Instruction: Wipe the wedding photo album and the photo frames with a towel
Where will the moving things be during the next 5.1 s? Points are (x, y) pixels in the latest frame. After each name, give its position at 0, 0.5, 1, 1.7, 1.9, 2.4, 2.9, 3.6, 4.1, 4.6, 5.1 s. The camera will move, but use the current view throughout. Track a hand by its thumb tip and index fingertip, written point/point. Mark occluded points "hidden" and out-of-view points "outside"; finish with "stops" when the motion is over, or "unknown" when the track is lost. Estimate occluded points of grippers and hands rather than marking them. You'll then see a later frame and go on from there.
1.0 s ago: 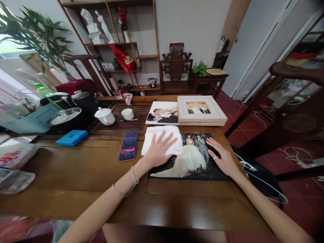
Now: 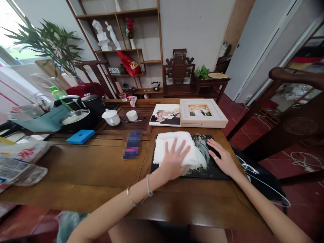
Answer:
white towel: (175, 149) (181, 142) (190, 164) (194, 167) (194, 157) (197, 174) (186, 140) (193, 133) (190, 171) (189, 144) (187, 157)
left hand: (186, 165)/(191, 147) (190, 156)/(195, 141) (201, 188)/(209, 165) (208, 190)/(211, 165) (205, 177)/(211, 157) (214, 195)/(213, 169) (188, 151)/(202, 142) (197, 139)/(204, 133) (197, 186)/(205, 167) (198, 159)/(204, 142) (197, 175)/(205, 155)

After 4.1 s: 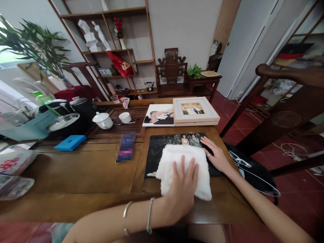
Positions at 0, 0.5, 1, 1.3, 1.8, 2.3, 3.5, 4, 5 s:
white towel: (184, 170) (182, 143) (180, 156) (163, 139) (157, 150) (156, 161) (169, 143) (184, 174) (190, 169)
left hand: (192, 184)/(199, 165) (193, 158)/(198, 140) (192, 174)/(198, 153) (172, 150)/(177, 135) (165, 164)/(174, 147) (167, 179)/(175, 158) (179, 158)/(184, 141) (198, 198)/(205, 171) (201, 186)/(206, 163)

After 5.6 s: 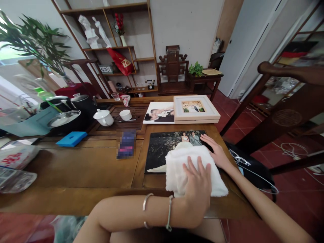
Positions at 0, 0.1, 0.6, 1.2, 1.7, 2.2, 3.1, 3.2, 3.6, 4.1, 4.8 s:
white towel: (194, 171) (192, 167) (185, 131) (184, 152) (157, 146) (152, 158) (100, 197) stops
dark wedding photo plaque with white back: (181, 151) (181, 151) (181, 151) (181, 151) (181, 151) (181, 151) (181, 151) (181, 151) (181, 151) (181, 146) (200, 141)
left hand: (207, 187)/(210, 165) (204, 184)/(207, 161) (187, 142)/(199, 132) (193, 169)/(200, 150) (162, 161)/(171, 143) (154, 176)/(167, 153) (141, 192)/(141, 172) (147, 175)/(142, 160) (149, 163)/(139, 153) (153, 159)/(140, 146) (165, 166)/(161, 154)
right hand: (204, 147)/(199, 138) (204, 147)/(199, 138) (202, 145)/(198, 139) (203, 146)/(198, 138) (202, 145)/(198, 138) (202, 147)/(198, 138) (180, 173)/(170, 161) (180, 172)/(169, 161) (179, 175)/(170, 159) (180, 164)/(167, 149) (218, 149)/(222, 141)

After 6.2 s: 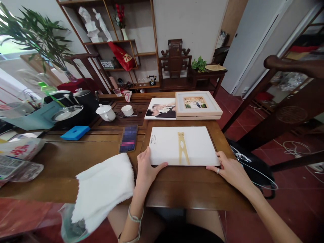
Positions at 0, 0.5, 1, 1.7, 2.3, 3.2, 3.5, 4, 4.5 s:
white towel: (104, 186) (105, 183) (111, 175) (158, 137) (162, 132) (163, 131) (162, 158) (173, 131) (183, 140)
left hand: (166, 161)/(151, 147) (123, 195)/(122, 171) (112, 189)/(122, 166) (160, 150)/(170, 135) (166, 143)/(173, 129) (169, 140)/(174, 127) (162, 176)/(177, 154) (184, 137)/(184, 128) (190, 156)/(193, 139)
right hand: (206, 165)/(215, 160) (203, 142)/(203, 136) (200, 142)/(199, 135) (200, 143)/(197, 134) (200, 142)/(197, 135) (200, 142)/(197, 135) (200, 142)/(197, 135) (199, 142)/(197, 134) (203, 140)/(197, 135)

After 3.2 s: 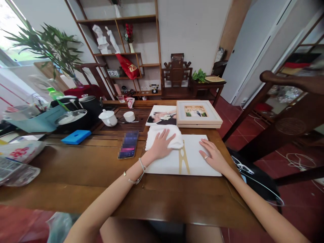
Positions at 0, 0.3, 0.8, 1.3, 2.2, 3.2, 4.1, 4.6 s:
white towel: (164, 138) (161, 166) (174, 139) (183, 148) (187, 160) (189, 174) (187, 157) (188, 186)
left hand: (169, 148)/(174, 135) (161, 185)/(177, 162) (184, 145)/(184, 136) (191, 165)/(194, 148) (193, 174)/(201, 159) (199, 189)/(203, 167) (195, 169)/(199, 151) (200, 207)/(206, 177)

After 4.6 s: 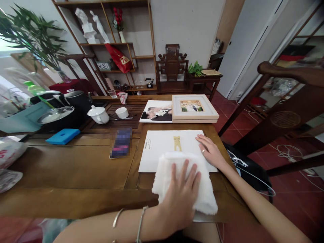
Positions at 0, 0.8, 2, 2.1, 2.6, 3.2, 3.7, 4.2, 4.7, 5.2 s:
white towel: (184, 182) (147, 137) (156, 162) (157, 148) (153, 155) (166, 139) (171, 160) (175, 142) (182, 143) (194, 177)
left hand: (196, 203)/(202, 173) (150, 148)/(160, 134) (156, 181)/(172, 157) (160, 162)/(170, 144) (155, 172)/(168, 151) (174, 152)/(179, 136) (178, 179)/(186, 156) (186, 156)/(188, 140) (192, 156)/(192, 139) (208, 196)/(206, 169)

